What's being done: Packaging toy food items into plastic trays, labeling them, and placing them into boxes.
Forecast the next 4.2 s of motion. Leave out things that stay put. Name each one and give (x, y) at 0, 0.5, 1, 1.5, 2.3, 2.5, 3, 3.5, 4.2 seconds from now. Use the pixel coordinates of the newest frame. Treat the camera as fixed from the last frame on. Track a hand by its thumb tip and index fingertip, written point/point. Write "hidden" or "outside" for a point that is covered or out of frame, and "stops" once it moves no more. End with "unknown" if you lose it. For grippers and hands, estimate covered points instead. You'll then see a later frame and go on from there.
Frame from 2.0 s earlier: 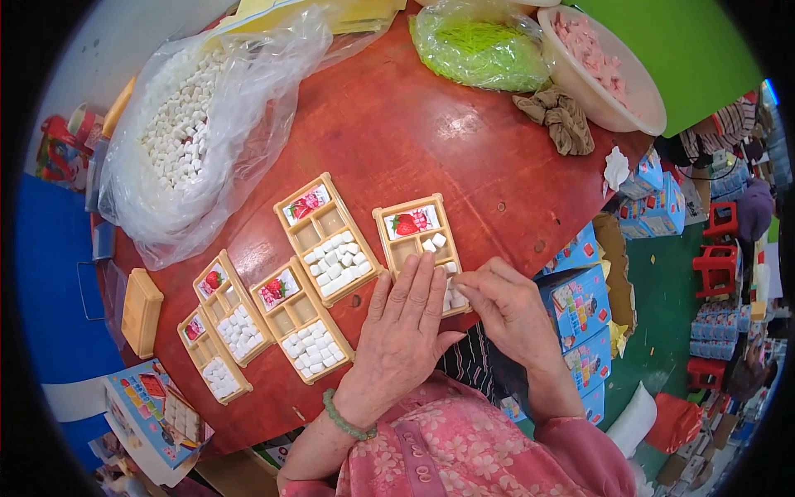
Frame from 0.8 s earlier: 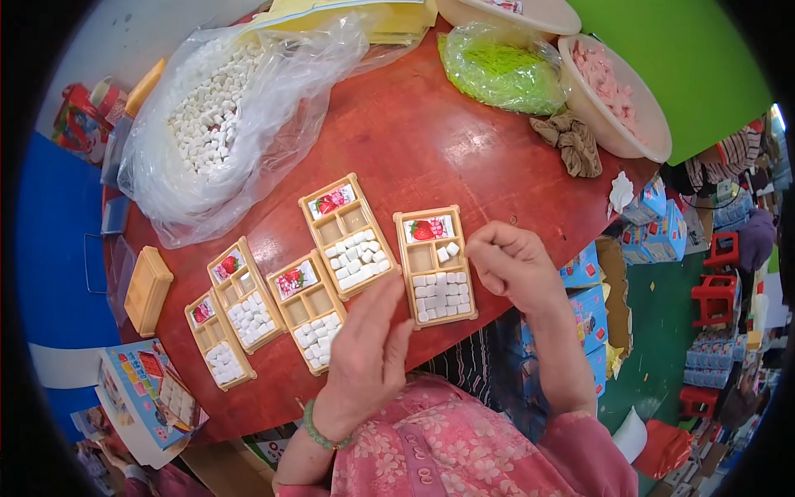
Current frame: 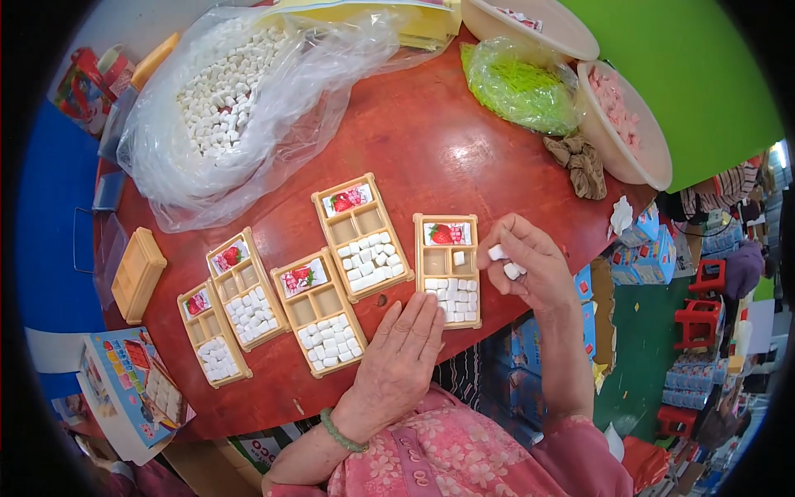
few white candy pieces: (506, 261) (506, 250) (506, 238) (340, 170) hidden hidden hidden hidden hidden
left hand: (433, 350)/(439, 313) (439, 353)/(440, 317) (427, 371)/(428, 330) (360, 376)/(346, 351) (289, 407)/(290, 415) (289, 363)/(320, 308) (433, 455)/(457, 419) (257, 496)/(218, 474) (160, 429)/(152, 417)
right hand: (497, 239)/(491, 252) (468, 266)/(468, 256) (510, 216)/(495, 218) (305, 116)/(308, 148) (287, 225)/(287, 187) (300, 480)/(260, 410) (386, 328)/(383, 260) (365, 307)/(363, 290) (188, 437)/(146, 359)

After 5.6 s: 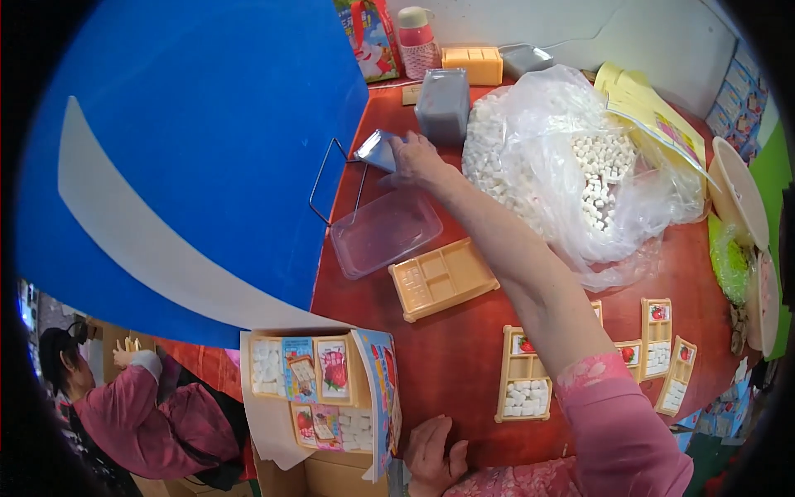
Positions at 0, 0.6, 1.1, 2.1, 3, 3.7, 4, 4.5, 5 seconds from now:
stack of clear plastic lids: (379, 150) (384, 153) (403, 142) (555, 467) (622, 454) (614, 474) (619, 475) (605, 473) (597, 466)
left hand: (464, 439)/(450, 420) (461, 446)/(448, 426) (462, 432)/(447, 415) (542, 488)/(550, 431) (602, 467)/(611, 416) (588, 496)/(602, 431) (595, 490)/(603, 428) outside/(594, 422) (588, 493)/(598, 431)
right hand: (384, 183)/(392, 139) (394, 183)/(402, 141) (423, 194)/(427, 128) (542, 495)/(547, 471) (733, 344)/(737, 334) (736, 344)/(742, 341) (633, 468)/(640, 453) (597, 489)/(594, 490) (618, 476)/(615, 475)

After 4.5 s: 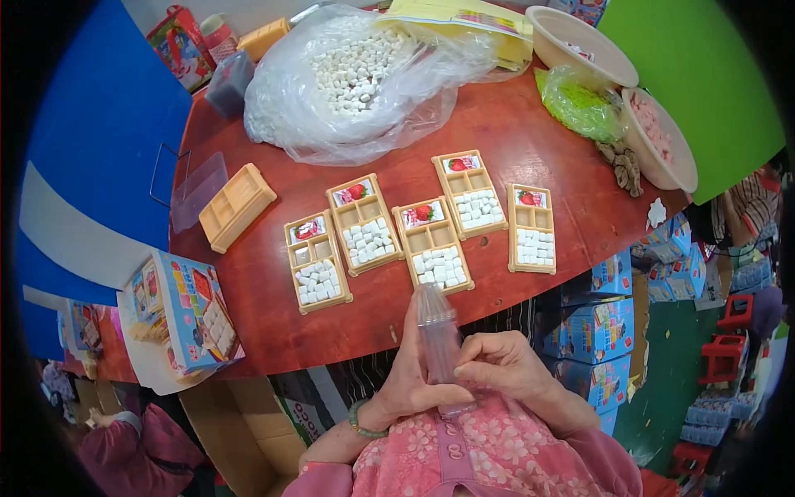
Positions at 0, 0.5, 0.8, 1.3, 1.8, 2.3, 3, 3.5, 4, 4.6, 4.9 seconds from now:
tan plastic tray with white candies: (532, 229) (532, 229) (532, 229) (532, 229) (532, 229) (532, 229) (547, 221) (547, 218) (550, 220) stops
stack of clear plastic lids: (440, 344) (431, 340) (438, 340) (453, 338) (432, 329) (428, 327) (433, 324) (444, 315) (449, 316) (422, 293) (413, 293)
clear plastic lid: hidden (466, 333) (476, 322) (479, 349) (535, 244) (536, 226) (548, 225) (547, 220) (549, 220) stops
left hand: (466, 391)/(424, 293) (464, 380)/(442, 304) (469, 380)/(437, 291) (482, 388)/(462, 298) (455, 380)/(456, 315) (444, 381)/(455, 319) (447, 379)/(462, 315) (466, 368)/(467, 307) (472, 349)/(476, 299) (456, 320)/(440, 271) (453, 327)/(426, 272)
right hand: (459, 371)/(458, 373) (489, 351)/(484, 351) (503, 345)/(501, 349) (475, 371)/(482, 375) (556, 251)/(563, 228) (558, 217)/(561, 207) (576, 225)/(577, 216) (536, 229)/(560, 199) (534, 237)/(551, 198) (458, 349)/(458, 346) (455, 341)/(449, 338)

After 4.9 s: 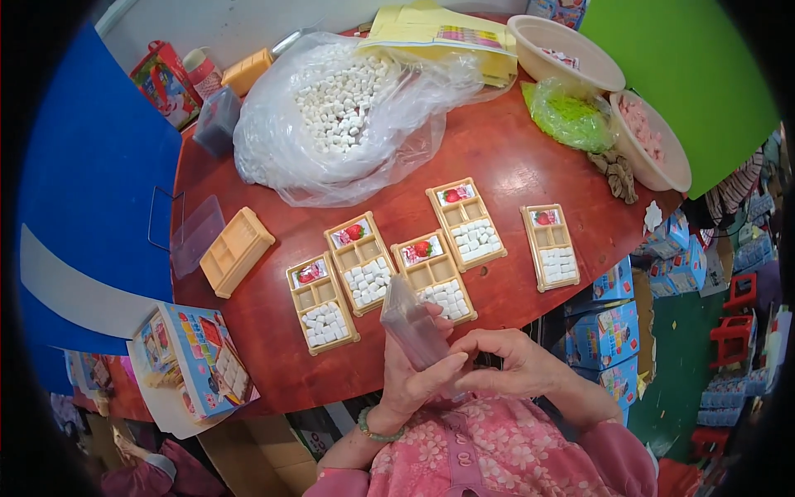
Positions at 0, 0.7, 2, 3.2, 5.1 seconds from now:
tan plastic tray with white candies: (466, 224) (466, 224) (477, 217) (427, 230) (427, 230)
stack of clear plastic lids: (416, 331) (415, 343) (389, 345) (418, 359) (379, 356)
clear plastic lid: hidden (442, 284) (475, 217) (427, 230) (427, 230)
left hand: (458, 360)/(427, 308) (458, 373)/(416, 305) (433, 386)/(404, 314) (460, 400)/(407, 315) (411, 385)/(388, 319)
right hand: (460, 374)/(454, 371) (485, 306)/(480, 275) (514, 228)/(513, 210) (437, 385)/(440, 384) (456, 273)/(459, 248)

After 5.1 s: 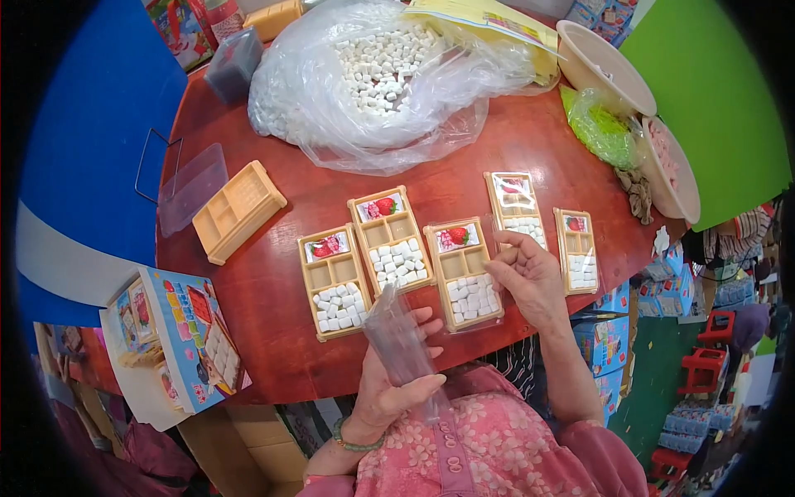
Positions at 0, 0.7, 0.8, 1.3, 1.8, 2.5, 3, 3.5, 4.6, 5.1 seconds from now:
tan plastic tray with white candies: (463, 275) (469, 275) (467, 276) (479, 254) (505, 235) stops
tan plastic tray with white candies: (391, 241) (391, 241) (391, 241) (391, 241) (391, 241) (391, 241) (391, 241) (391, 241) (413, 225) (407, 228)
stack of clear plastic lids: (402, 348) (399, 345) (398, 347) (382, 347) (387, 343) (383, 346) (393, 351) (366, 361) (306, 366) (310, 364)
clear plastic lid: (466, 277) (470, 275) (468, 276) (480, 254) (506, 234) (506, 240) stops
clear plastic lid: hidden hidden hidden hidden hidden (417, 323) (418, 349) (408, 343) (415, 223) (407, 228)
left hand: (438, 382)/(413, 308) (436, 384)/(413, 307) (435, 383)/(414, 310) (421, 376)/(406, 313) (425, 366)/(406, 307) (427, 370)/(399, 314) (433, 365)/(404, 314) (408, 379)/(396, 329) (351, 386)/(330, 327) (357, 382)/(337, 325)
right hand: (488, 266)/(492, 240) (493, 265)/(497, 245) (491, 272)/(495, 247) (453, 300)/(455, 254) (469, 302)/(474, 261) (453, 351)/(445, 350) (440, 371)/(450, 377) (442, 374)/(450, 370) (440, 226)/(441, 206) (410, 237)/(406, 201)

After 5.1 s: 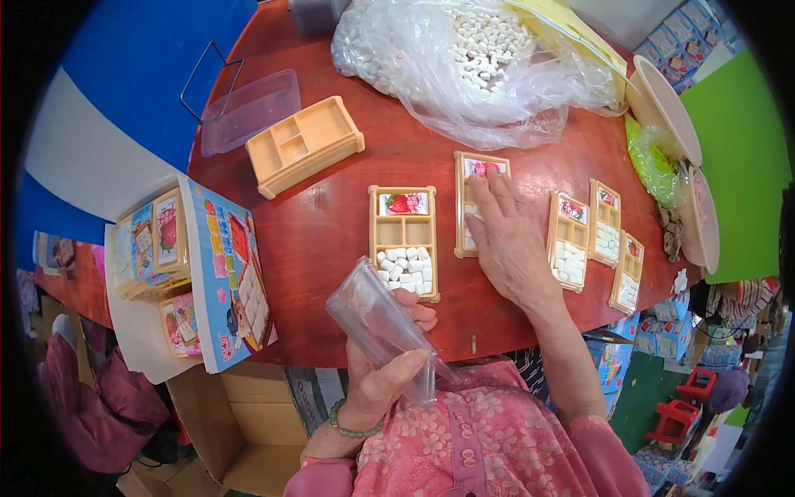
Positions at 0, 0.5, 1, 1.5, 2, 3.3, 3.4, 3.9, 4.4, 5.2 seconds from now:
tan plastic tray with white candies: (404, 242) (404, 242) (404, 242) (404, 242) (405, 241) (431, 270) (434, 274) (473, 258) (484, 255) (484, 255)
stack of clear plastic lids: (381, 328) (375, 330) (347, 322) (347, 277) (336, 259) (289, 103) (271, 118) (287, 126) stops
clear plastic lid: hidden hidden (402, 271) (393, 238) (412, 243) (455, 274) (465, 276) (492, 258) (484, 255) (484, 255)
left hand: (420, 355)/(400, 289) (412, 344)/(400, 293) (401, 344)/(347, 272) (390, 308)/(324, 216) (368, 275)/(349, 212) (324, 129)/(256, 92) (305, 138)/(249, 113) (432, 262)/(421, 204) (437, 301)/(410, 225) (442, 309)/(432, 241)
right hand: (483, 216)/(487, 179) (456, 313)/(455, 257) (435, 294)/(436, 266) (425, 257)/(437, 227) (423, 256)/(440, 223) (391, 297)/(387, 248) (385, 302)/(382, 252) (381, 310)/(382, 262) (392, 325)/(382, 294) (603, 80)/(600, 78)

